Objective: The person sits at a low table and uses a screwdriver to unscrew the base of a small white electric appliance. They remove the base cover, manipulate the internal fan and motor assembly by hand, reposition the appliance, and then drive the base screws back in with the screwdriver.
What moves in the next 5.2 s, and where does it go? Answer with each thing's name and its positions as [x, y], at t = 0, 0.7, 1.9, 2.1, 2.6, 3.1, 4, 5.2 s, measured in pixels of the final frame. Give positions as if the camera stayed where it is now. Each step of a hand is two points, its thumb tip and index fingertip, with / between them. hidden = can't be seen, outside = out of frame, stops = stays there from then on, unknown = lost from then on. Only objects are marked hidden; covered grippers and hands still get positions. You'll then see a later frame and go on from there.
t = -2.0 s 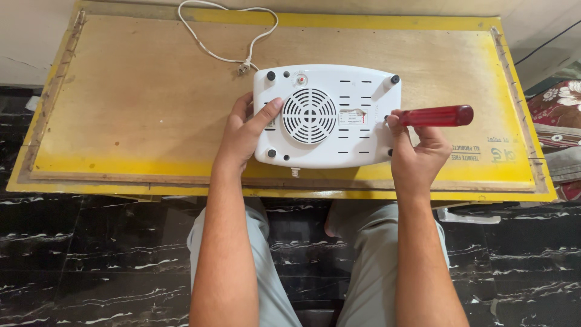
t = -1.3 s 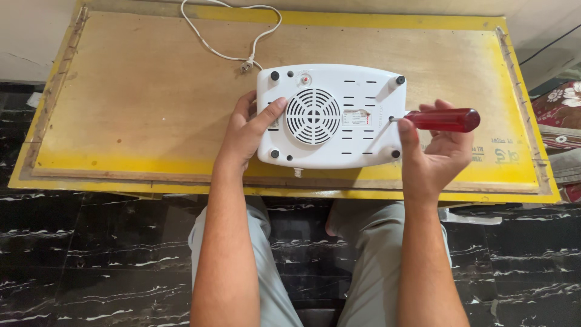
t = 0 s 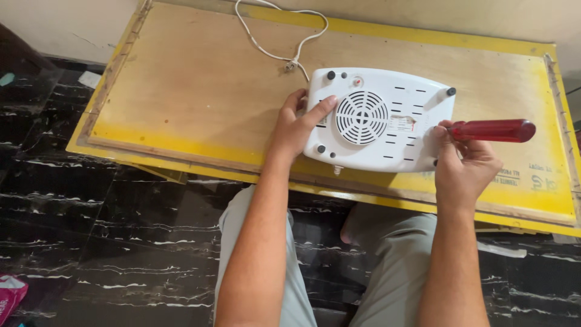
red-handled screwdriver: [486, 131] [495, 131] [504, 130] [526, 136] [406, 150] [381, 164] [378, 159] [369, 159]
white electric appliance: [379, 120] [380, 119] [378, 120] [382, 121] [390, 119] [395, 116] [392, 114] [386, 114]
left hand: [330, 101]/[312, 91] [333, 101]/[313, 91] [333, 101]/[310, 90] [336, 102]/[312, 90] [344, 100]/[316, 91] [349, 98]/[320, 92] [346, 97]/[318, 92] [341, 97]/[315, 92]
right hand: [442, 129]/[446, 127] [447, 127]/[451, 126] [455, 128]/[454, 120] [468, 131]/[476, 127] [364, 153]/[369, 149] [345, 156]/[365, 158] [344, 162]/[372, 134] [345, 164]/[361, 143]

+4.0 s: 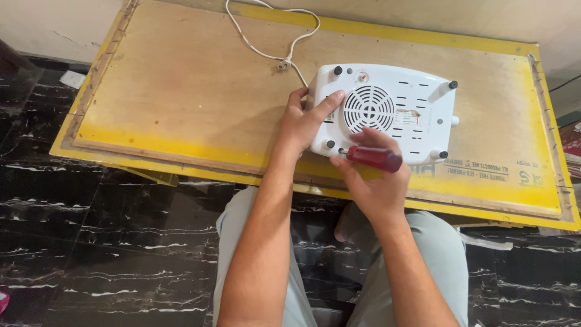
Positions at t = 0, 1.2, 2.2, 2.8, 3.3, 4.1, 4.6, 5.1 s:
right hand: [338, 161]/[365, 133] [339, 164]/[354, 141] [335, 162]/[352, 149] [350, 157]/[361, 144] [343, 162]/[367, 140] [341, 158]/[378, 143] [347, 160]/[368, 131] [348, 155]/[368, 141]

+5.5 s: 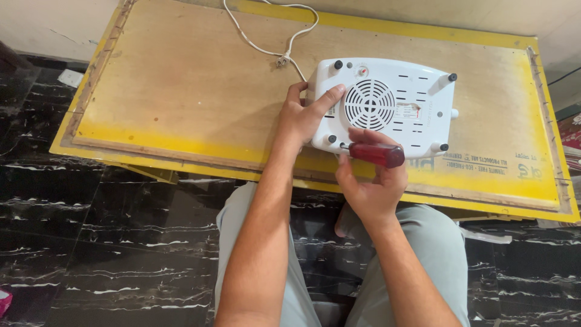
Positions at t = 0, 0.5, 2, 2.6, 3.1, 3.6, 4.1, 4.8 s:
right hand: [341, 158]/[365, 134] [347, 157]/[368, 133] [341, 148]/[357, 145] [344, 150]/[345, 143] stops

